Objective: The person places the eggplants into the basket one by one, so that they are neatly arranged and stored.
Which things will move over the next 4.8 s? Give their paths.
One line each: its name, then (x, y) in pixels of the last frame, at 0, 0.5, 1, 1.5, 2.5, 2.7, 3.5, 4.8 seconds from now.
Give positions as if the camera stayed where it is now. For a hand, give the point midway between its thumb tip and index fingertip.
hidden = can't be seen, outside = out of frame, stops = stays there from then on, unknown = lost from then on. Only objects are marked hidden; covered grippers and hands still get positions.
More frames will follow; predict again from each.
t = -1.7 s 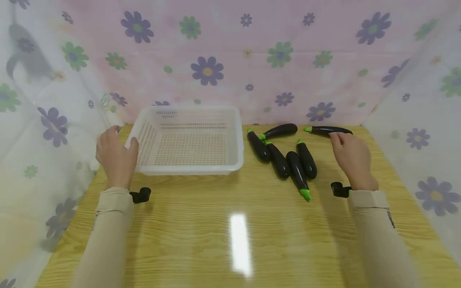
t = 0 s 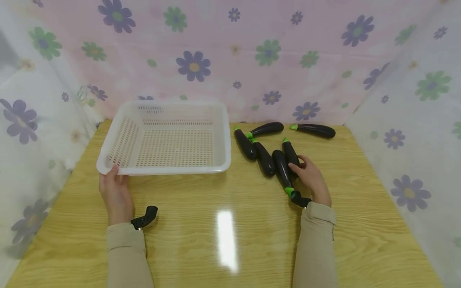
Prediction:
dark purple eggplant with green stem: (292, 156) (295, 156) (300, 150) (291, 140) (286, 139) (282, 134) (265, 134) (240, 129)
right hand: (299, 159) (305, 157) (310, 152) (300, 145) (287, 141) (282, 138) (273, 132) (244, 130)

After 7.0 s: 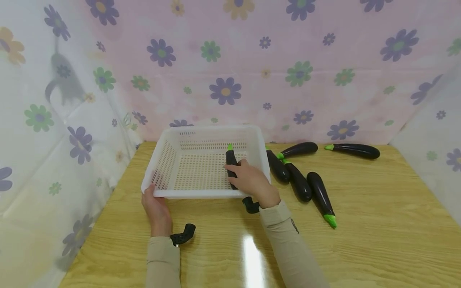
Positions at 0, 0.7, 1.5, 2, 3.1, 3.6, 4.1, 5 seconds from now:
dark purple eggplant with green stem: (232, 166) (238, 171) (242, 174) stops
right hand: (230, 173) (233, 178) (235, 175) (239, 177) (267, 162) (288, 156) (298, 160) (306, 170)

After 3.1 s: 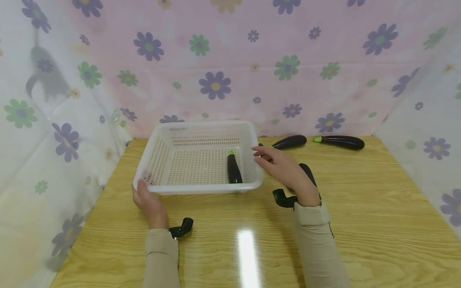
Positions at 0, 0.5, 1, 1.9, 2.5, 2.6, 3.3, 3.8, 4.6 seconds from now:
dark purple eggplant with green stem: (288, 173) (288, 173) (288, 173) (288, 173) (283, 172) (283, 172) (283, 168) (287, 160) (285, 152)
right hand: (257, 154) (277, 148) (287, 153) (295, 162) (291, 165) (290, 166) (289, 164) (293, 152) (291, 145)

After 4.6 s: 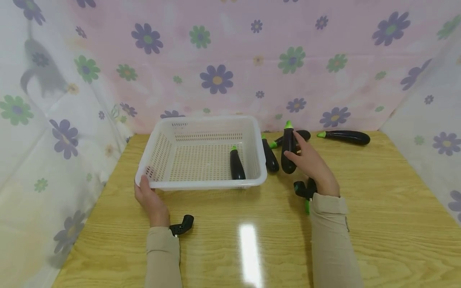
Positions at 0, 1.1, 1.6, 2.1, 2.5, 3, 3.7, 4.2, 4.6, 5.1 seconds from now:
dark purple eggplant with green stem: (289, 148) (284, 136) (279, 133) (266, 133) (260, 138) (251, 143) (236, 147) (238, 146) (231, 148) (228, 155)
right hand: (295, 141) (288, 134) (282, 132) (268, 137) (261, 140) (251, 145) (236, 153) (236, 147) (230, 151) (227, 159)

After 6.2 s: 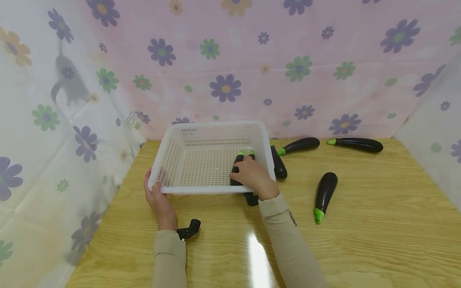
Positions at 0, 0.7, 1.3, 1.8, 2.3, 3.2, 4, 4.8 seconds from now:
dark purple eggplant with green stem: (278, 162) (278, 162) (278, 162) (278, 162) (278, 162) (277, 161) (278, 157) (284, 145)
right hand: (236, 171) (235, 155) (255, 152) (291, 143) (299, 146) (282, 152) (285, 155) (293, 141)

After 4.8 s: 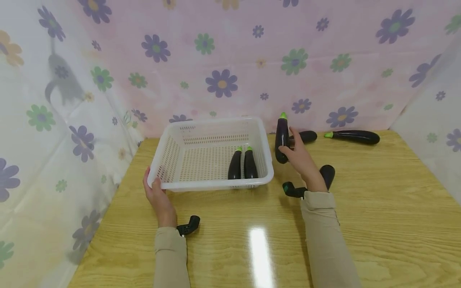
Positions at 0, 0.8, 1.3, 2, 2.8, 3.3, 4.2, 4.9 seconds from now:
dark purple eggplant with green stem: (282, 139) (277, 129) (266, 128) (246, 138) (232, 145) (224, 147) (222, 159) (222, 161)
right hand: (290, 135) (283, 126) (269, 128) (247, 140) (231, 147) (222, 148) (220, 162) (221, 164)

